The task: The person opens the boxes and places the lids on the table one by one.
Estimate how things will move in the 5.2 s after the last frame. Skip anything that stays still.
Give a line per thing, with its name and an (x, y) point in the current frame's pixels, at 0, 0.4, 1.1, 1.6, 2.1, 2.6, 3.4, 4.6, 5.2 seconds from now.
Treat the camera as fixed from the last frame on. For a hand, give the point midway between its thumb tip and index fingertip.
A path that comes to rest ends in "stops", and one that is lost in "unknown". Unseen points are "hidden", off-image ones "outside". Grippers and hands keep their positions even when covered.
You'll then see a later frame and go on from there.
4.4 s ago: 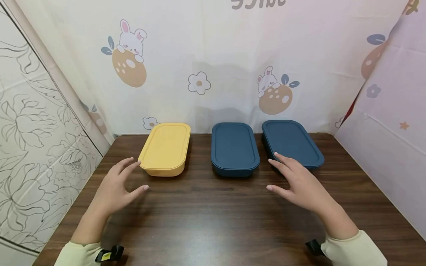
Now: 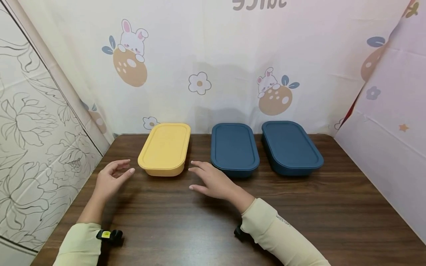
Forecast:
yellow box base: (163, 172) (163, 172) (163, 172) (163, 172) (163, 172) (164, 172) (163, 174) (164, 179) (164, 181)
left hand: (136, 165) (137, 163) (142, 159) (145, 153) (147, 152) (148, 153) (148, 155) (148, 160) (148, 162)
right hand: (195, 179) (193, 174) (190, 162) (188, 157) (187, 152) (187, 152) (188, 153) (190, 158) (190, 160)

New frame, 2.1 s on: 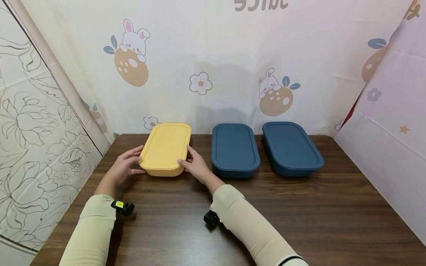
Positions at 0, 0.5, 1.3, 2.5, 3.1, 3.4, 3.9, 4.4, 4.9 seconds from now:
yellow box lid: (166, 146) (166, 146) (166, 147) (166, 151) (166, 153) (167, 154) (168, 155) (170, 156) (172, 156)
yellow box base: (164, 172) (164, 172) (164, 174) (165, 179) (164, 181) (166, 183) (167, 184) (169, 186) (172, 187)
left hand: (148, 152) (148, 153) (148, 155) (149, 160) (149, 163) (149, 163) (151, 165) (152, 166) (155, 167)
right hand: (188, 152) (188, 152) (188, 153) (190, 158) (191, 160) (191, 161) (193, 162) (196, 163) (198, 165)

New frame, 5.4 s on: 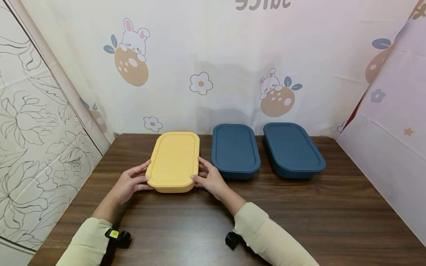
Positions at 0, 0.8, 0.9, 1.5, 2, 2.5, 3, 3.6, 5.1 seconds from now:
left hand: (155, 169) (157, 172) (157, 172) (157, 173) (158, 175) (158, 176) (158, 175) (160, 172) (163, 177)
right hand: (199, 166) (202, 169) (202, 169) (203, 170) (203, 171) (204, 172) (204, 172) (203, 179) (202, 180)

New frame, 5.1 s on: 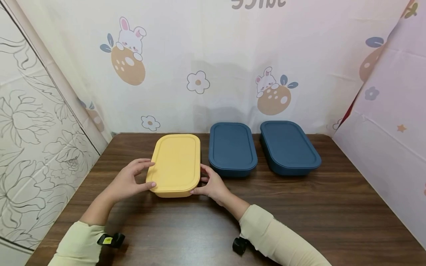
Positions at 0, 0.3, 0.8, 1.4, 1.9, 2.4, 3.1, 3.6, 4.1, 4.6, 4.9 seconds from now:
yellow box lid: (174, 162) (174, 162) (174, 162) (174, 162) (174, 162) (174, 160) (174, 157) (173, 156) (173, 156) (172, 154) (171, 153)
yellow box base: (173, 194) (173, 194) (173, 194) (173, 194) (173, 193) (174, 192) (175, 189) (176, 187) (176, 186) (178, 183) (178, 181)
left hand: (161, 175) (163, 181) (164, 188) (163, 193) (163, 191) (163, 189) (161, 186) (161, 185) (160, 184) stops

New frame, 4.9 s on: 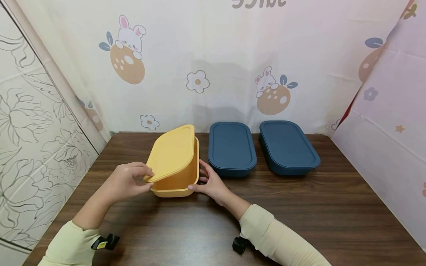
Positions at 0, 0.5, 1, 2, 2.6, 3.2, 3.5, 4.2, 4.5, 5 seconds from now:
yellow box lid: (170, 153) (168, 151) (164, 148) (156, 142) (152, 141) (148, 140) (145, 139) (139, 139) (137, 139) (134, 139)
yellow box base: (177, 181) (176, 175) (175, 170) stops
left hand: (157, 182) (157, 178) (153, 175) (144, 171) (140, 171) (137, 169) (134, 168) (131, 167) stops

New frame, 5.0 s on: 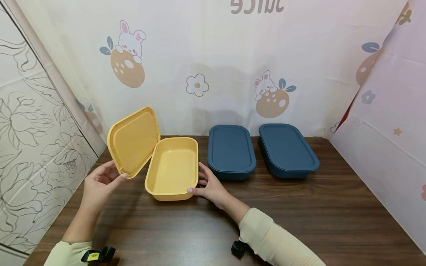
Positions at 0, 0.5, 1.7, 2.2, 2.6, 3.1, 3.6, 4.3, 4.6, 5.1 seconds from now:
yellow box lid: (134, 141) (130, 143) (121, 144) (120, 147) (119, 150) (120, 152) (119, 154) (118, 156) stops
left hand: (128, 169) (126, 170) (119, 167) (120, 167) (121, 167) (123, 167) (124, 167) (112, 169) (109, 169) (106, 171)

